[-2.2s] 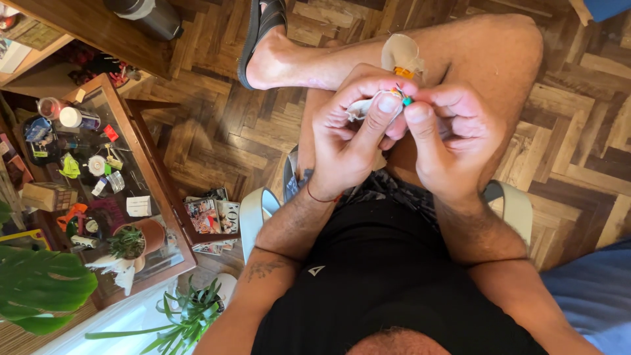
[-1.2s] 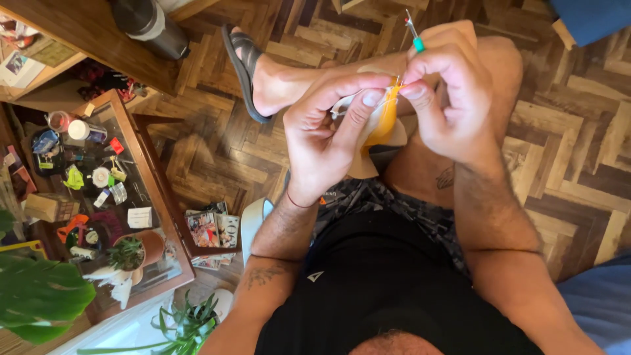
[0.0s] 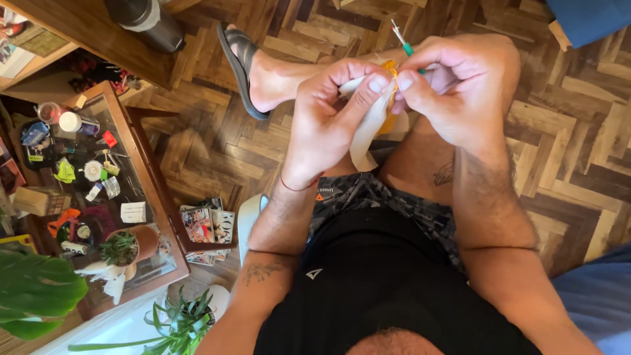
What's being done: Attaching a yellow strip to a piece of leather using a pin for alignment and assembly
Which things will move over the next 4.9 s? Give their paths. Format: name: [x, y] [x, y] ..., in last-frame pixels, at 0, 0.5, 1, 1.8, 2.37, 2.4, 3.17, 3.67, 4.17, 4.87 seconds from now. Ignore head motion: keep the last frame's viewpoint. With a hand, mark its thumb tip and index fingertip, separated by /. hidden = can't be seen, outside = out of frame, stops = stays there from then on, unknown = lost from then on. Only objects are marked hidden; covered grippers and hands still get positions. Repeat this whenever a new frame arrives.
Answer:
beige fabric piece with yellow strip: [376, 118] [376, 97] [369, 99] [368, 100] [369, 60] [368, 61] [357, 5] outside [423, 45] [421, 46]
green-handled seam ripper: [407, 48] [399, 28] outside outside outside outside outside outside [461, 91] [479, 75]
left hand: [383, 83]/[391, 85] [378, 64]/[385, 57] [359, 31]/[366, 18] [358, 73]/[368, 57] [326, 41]/[313, 2] [326, 47]/[307, 4] outside [500, 20]/outside [432, 82]/[423, 51] [437, 80]/[407, 63]
right hand: [389, 68]/[397, 80] [393, 55]/[394, 61] [406, 27]/[399, 17] [374, 17]/[365, 19] outside outside outside outside [459, 89]/[456, 85] [477, 77]/[474, 72]

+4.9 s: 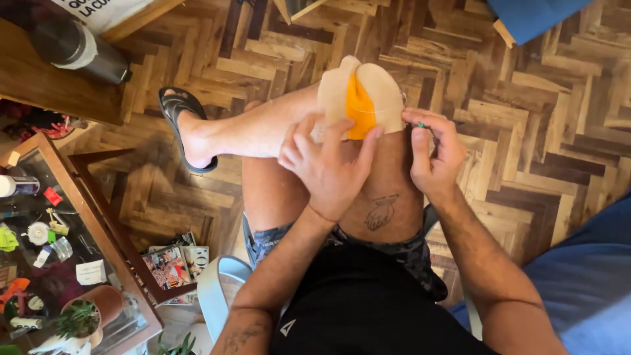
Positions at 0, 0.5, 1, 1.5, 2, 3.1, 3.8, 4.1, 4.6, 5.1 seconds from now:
beige fabric piece with yellow strip: [360, 101] [361, 101] [366, 98] [365, 97] [348, 90] [370, 95] stops
green-handled seam ripper: [420, 124] [415, 126] [392, 131] [421, 116] [402, 110] [403, 137] [406, 136] [422, 132] [408, 136] [399, 143]
left hand: [380, 133]/[348, 118] [395, 129]/[339, 95] [398, 134]/[338, 100] [397, 130]/[326, 102] [371, 131]/[351, 111] [385, 138]/[389, 134] [391, 138]/[390, 131] [399, 137]/[393, 132] [393, 133]/[392, 136] [385, 137]/[387, 138]
right hand: [418, 127]/[416, 121] [413, 134]/[418, 121] [392, 138]/[400, 125] [420, 123]/[424, 110] [395, 121]/[401, 111] [400, 144]/[408, 136] [407, 141]/[414, 138] [411, 138]/[416, 129] [403, 141]/[411, 140] [398, 147]/[406, 142]

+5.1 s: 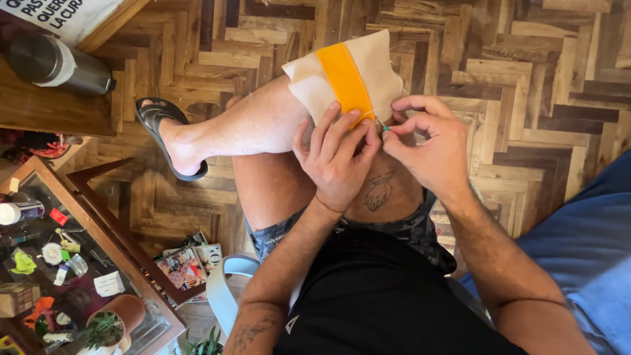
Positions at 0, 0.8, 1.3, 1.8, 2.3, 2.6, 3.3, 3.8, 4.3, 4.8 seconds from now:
green-handled seam ripper: [385, 128] [383, 126] [381, 124] [380, 121] [379, 122] [377, 119] [392, 111] [385, 111] [383, 117] [376, 115]
left hand: [368, 124]/[370, 125] [370, 123]/[369, 124] [370, 123]/[369, 122] [369, 123]/[369, 120] [372, 124]/[372, 121] [371, 124]/[372, 121] [373, 124]/[369, 122] [367, 116]/[363, 122] [364, 117]/[361, 124] [369, 120]/[362, 113]
right hand: [385, 132]/[392, 126] [385, 132]/[390, 127] [381, 128]/[387, 122] [383, 126]/[386, 120] [380, 126]/[385, 119] [378, 124]/[382, 119] [391, 116]/[396, 112] [385, 118]/[391, 113] [384, 122]/[389, 117] [379, 120]/[384, 114]

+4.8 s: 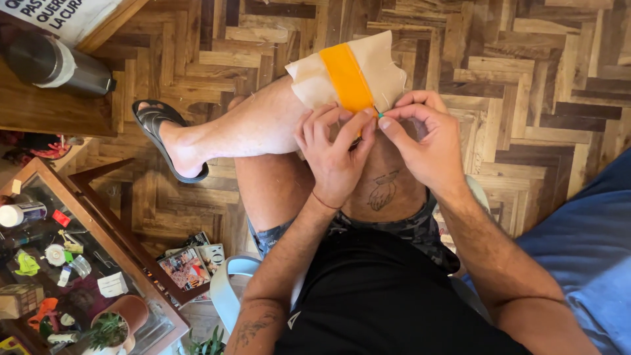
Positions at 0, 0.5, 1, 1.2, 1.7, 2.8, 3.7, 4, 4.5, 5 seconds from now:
green-handled seam ripper: [380, 115] [386, 116] [381, 112] [379, 113] [378, 120] [382, 122] [382, 117] [380, 115] [380, 102] [381, 114]
left hand: [372, 121]/[366, 113] [382, 128]/[370, 122] [378, 127]/[376, 124] [381, 129]/[380, 121] [381, 143]/[380, 129] [378, 144]/[381, 133] [378, 143]/[382, 131] [379, 143]/[383, 131] [380, 142]/[383, 132] [382, 139]/[383, 133]
right hand: [383, 120]/[387, 114] [387, 123]/[393, 116] [383, 117]/[387, 110] [382, 116]/[387, 110] [376, 129]/[379, 120] [383, 133]/[383, 127] [383, 129]/[386, 122] [378, 127]/[382, 119] [381, 116]/[385, 112] [381, 124]/[384, 119]

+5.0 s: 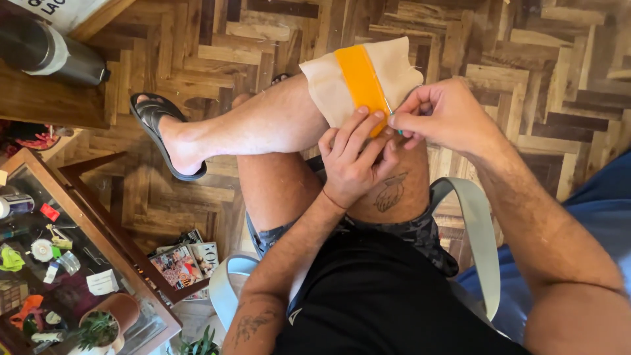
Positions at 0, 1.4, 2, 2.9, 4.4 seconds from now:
green-handled seam ripper: [392, 115] [392, 106] [394, 107] [412, 117] [396, 128]
left hand: [393, 140]/[394, 134] [387, 114]/[365, 85] [390, 116]/[367, 87] [404, 153]/[389, 137] [415, 129]/[352, 88]
right hand: [392, 125]/[395, 120] [392, 116]/[394, 111] [390, 102]/[391, 101] [406, 126]/[412, 117] [396, 137]/[398, 130]

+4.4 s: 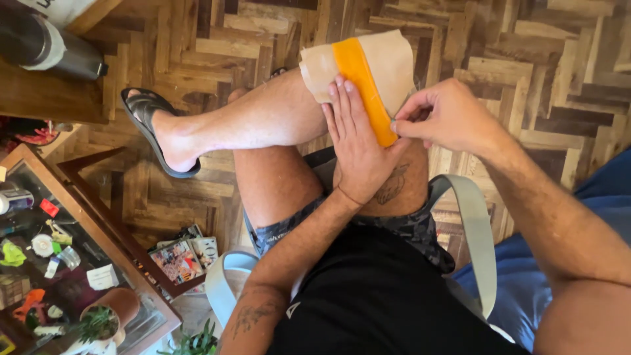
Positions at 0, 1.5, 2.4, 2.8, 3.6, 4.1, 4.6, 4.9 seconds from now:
green-handled seam ripper: [394, 122] [392, 115] [385, 86] [400, 95] [394, 122] [392, 123] [391, 106] [396, 126]
left hand: [414, 124]/[350, 81] [415, 126]/[353, 82] [420, 125]/[355, 88] [414, 154]/[356, 103] [416, 123]/[352, 75] [417, 128]/[353, 75] [413, 122]/[354, 83] [427, 139]/[353, 85]
right hand: [395, 132]/[397, 125] [392, 122]/[392, 116] [384, 82]/[382, 81] [395, 100]/[395, 95] [396, 131]/[397, 124] [391, 125]/[394, 120] [390, 109]/[390, 107] [394, 132]/[393, 127]

